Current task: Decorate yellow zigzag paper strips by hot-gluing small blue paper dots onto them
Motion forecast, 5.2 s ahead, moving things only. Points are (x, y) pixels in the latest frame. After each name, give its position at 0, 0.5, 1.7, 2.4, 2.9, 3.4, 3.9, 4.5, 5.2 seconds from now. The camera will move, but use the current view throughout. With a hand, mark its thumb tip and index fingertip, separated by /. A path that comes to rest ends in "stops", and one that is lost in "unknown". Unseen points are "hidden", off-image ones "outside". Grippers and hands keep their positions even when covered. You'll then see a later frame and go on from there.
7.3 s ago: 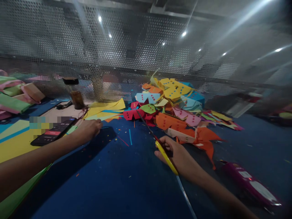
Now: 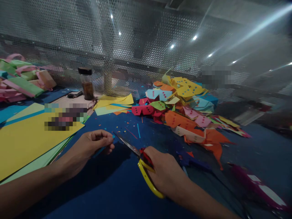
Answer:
thin blue paper strip: (107, 144) (108, 142) (109, 145) (107, 144) (109, 140) (111, 140) stops
right hand: (145, 164)/(147, 164) (145, 167)/(147, 166) (143, 168)/(147, 171) (145, 166)/(149, 169) (144, 164)/(146, 164) (144, 166)/(146, 168) (144, 166)/(146, 169) (142, 165)/(145, 164) (145, 168)/(146, 169)

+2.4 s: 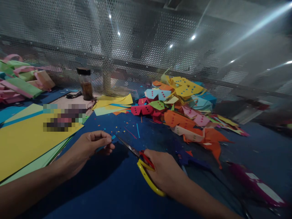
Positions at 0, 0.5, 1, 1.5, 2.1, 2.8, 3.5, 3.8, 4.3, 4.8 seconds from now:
thin blue paper strip: (106, 144) (108, 140) (110, 140) (111, 140) (110, 137) (111, 138) (111, 138) (112, 139) (112, 137) (112, 137)

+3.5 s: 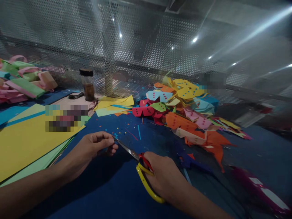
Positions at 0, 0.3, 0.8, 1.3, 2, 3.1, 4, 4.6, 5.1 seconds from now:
right hand: (147, 168)/(147, 170) (146, 167)/(148, 169) (145, 166)/(146, 165) (145, 169)/(147, 169) (147, 168)/(147, 169) (145, 168)/(145, 167) (145, 169)/(146, 170) (145, 166)/(147, 166) (147, 167)/(146, 164)

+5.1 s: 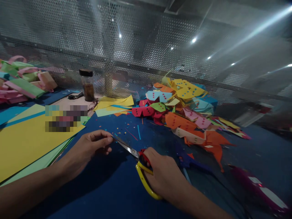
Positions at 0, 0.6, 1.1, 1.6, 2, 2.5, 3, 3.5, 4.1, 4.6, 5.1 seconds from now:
right hand: (147, 167)/(146, 164) (147, 167)/(147, 166) (146, 167)/(146, 168) (145, 168)/(146, 168) (144, 169)/(146, 170) (144, 170)/(146, 172) (144, 171)/(146, 172) (145, 168)/(147, 171) (140, 166)/(145, 164) (142, 168)/(146, 170) (145, 168)/(147, 170)

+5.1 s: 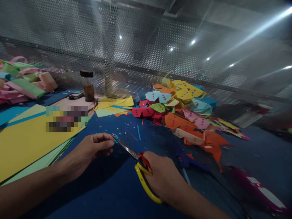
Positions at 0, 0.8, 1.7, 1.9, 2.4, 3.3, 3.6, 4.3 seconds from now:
left hand: (117, 141)/(114, 140) (117, 140)/(113, 140) (117, 141)/(114, 141) (117, 141)/(113, 141) (117, 141)/(113, 142) (117, 141)/(113, 141) (116, 141)/(113, 140) (116, 140)/(107, 140)
right hand: (145, 168)/(147, 170) (143, 167)/(145, 168) (144, 169)/(144, 168) (145, 169)/(145, 168) (146, 169)/(145, 168) (144, 166)/(144, 163) (144, 166)/(144, 164) (143, 167)/(145, 167)

